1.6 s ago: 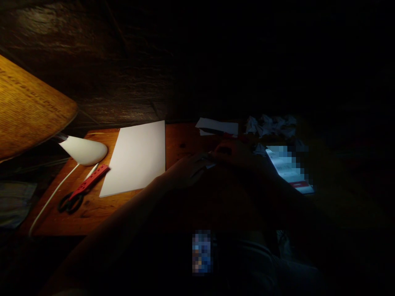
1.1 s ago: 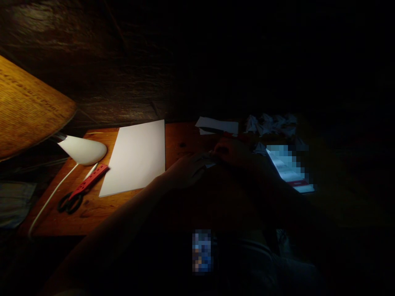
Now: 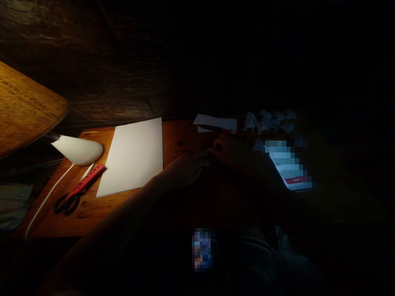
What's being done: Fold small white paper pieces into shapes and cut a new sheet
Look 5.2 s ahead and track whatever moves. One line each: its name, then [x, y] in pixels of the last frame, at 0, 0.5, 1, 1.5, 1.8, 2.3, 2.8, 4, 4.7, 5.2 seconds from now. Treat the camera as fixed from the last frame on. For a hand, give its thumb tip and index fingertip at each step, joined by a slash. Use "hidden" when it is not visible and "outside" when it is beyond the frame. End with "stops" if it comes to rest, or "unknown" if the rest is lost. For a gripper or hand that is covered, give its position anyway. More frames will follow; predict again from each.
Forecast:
left hand: [199, 168]/[210, 164] [198, 169]/[212, 163] [199, 168]/[211, 161] [201, 168]/[213, 159] [203, 170]/[214, 161] [202, 170]/[211, 156] [202, 166]/[206, 155] [195, 158]/[199, 158] [194, 157]/[200, 157] [194, 156]/[200, 155]
right hand: [212, 149]/[213, 153] [211, 149]/[212, 148] [212, 149]/[211, 148] [210, 151]/[213, 147] [214, 151]/[214, 150] [215, 150]/[211, 151] [214, 159]/[213, 159] [209, 160]/[204, 162] [209, 161]/[202, 165] [208, 162]/[206, 166]

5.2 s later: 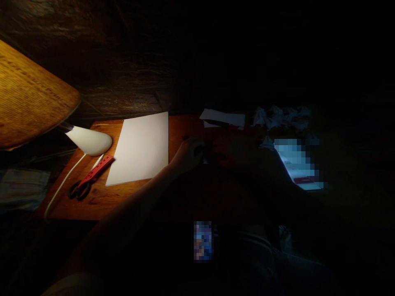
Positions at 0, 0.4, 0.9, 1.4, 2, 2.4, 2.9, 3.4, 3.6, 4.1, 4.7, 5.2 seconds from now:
left hand: [199, 151]/[205, 150] [199, 156]/[204, 149] [201, 154]/[207, 146] [200, 155]/[209, 145] [199, 152]/[204, 149] [201, 153]/[202, 155] [200, 155]/[201, 157] [195, 155]/[202, 156] [196, 155]/[202, 154] [202, 153]/[203, 153] [204, 151]/[203, 150] [208, 150]/[208, 147]
right hand: [214, 158]/[211, 162] [214, 157]/[212, 160] [213, 158]/[209, 159] [212, 159]/[209, 162] [215, 156]/[210, 160] [213, 155]/[206, 158] [214, 155]/[208, 157] [213, 154]/[206, 155] [208, 155]/[208, 155] [211, 151]/[211, 153] [208, 150]/[209, 152] [216, 149]/[212, 146]

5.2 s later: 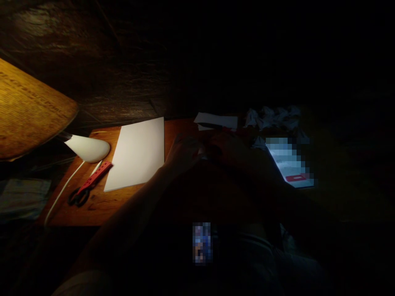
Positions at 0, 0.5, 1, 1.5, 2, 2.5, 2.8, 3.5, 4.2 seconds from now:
left hand: [203, 152]/[204, 150] [200, 153]/[205, 154] [196, 155]/[206, 153] [197, 156]/[206, 153] [197, 157]/[205, 157] stops
right hand: [211, 151]/[207, 148] [213, 149]/[210, 149] [214, 150]/[211, 150] [215, 151]/[212, 150] [212, 153]/[206, 150] [214, 155]/[209, 158] [213, 156]/[211, 158] [214, 158]/[213, 162] [212, 155]/[208, 155]

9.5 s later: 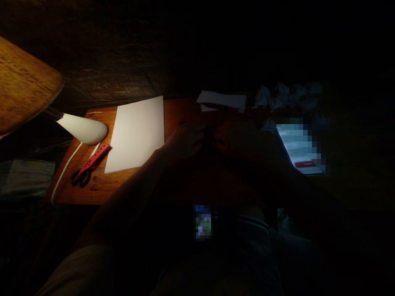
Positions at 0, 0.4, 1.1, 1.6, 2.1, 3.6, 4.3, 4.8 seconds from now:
small folded white paper piece: hidden hidden hidden hidden hidden [207, 143] [217, 143] [219, 144]
left hand: [198, 143]/[203, 142] [199, 143]/[202, 142] [198, 143]/[203, 142] [200, 141]/[204, 142] [202, 143]/[205, 142] [205, 142]/[206, 144] [206, 152]/[217, 150] [209, 155]/[220, 150]
right hand: [211, 140]/[216, 142] [209, 141]/[215, 141] [209, 140]/[215, 141] [214, 141]/[217, 143] [219, 140]/[217, 143] [217, 137]/[213, 138] [219, 135]/[217, 138] [221, 131]/[223, 133]

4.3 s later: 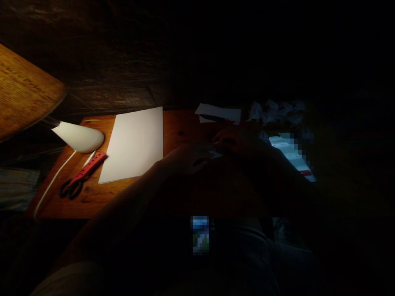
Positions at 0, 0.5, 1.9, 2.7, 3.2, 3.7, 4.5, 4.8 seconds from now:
right hand: [217, 145]/[214, 148] [218, 141]/[220, 144] [214, 142]/[220, 141] [218, 141]/[220, 139] [217, 141]/[220, 139] [217, 144]/[218, 140] [218, 140]/[216, 138] [219, 139]/[216, 138]

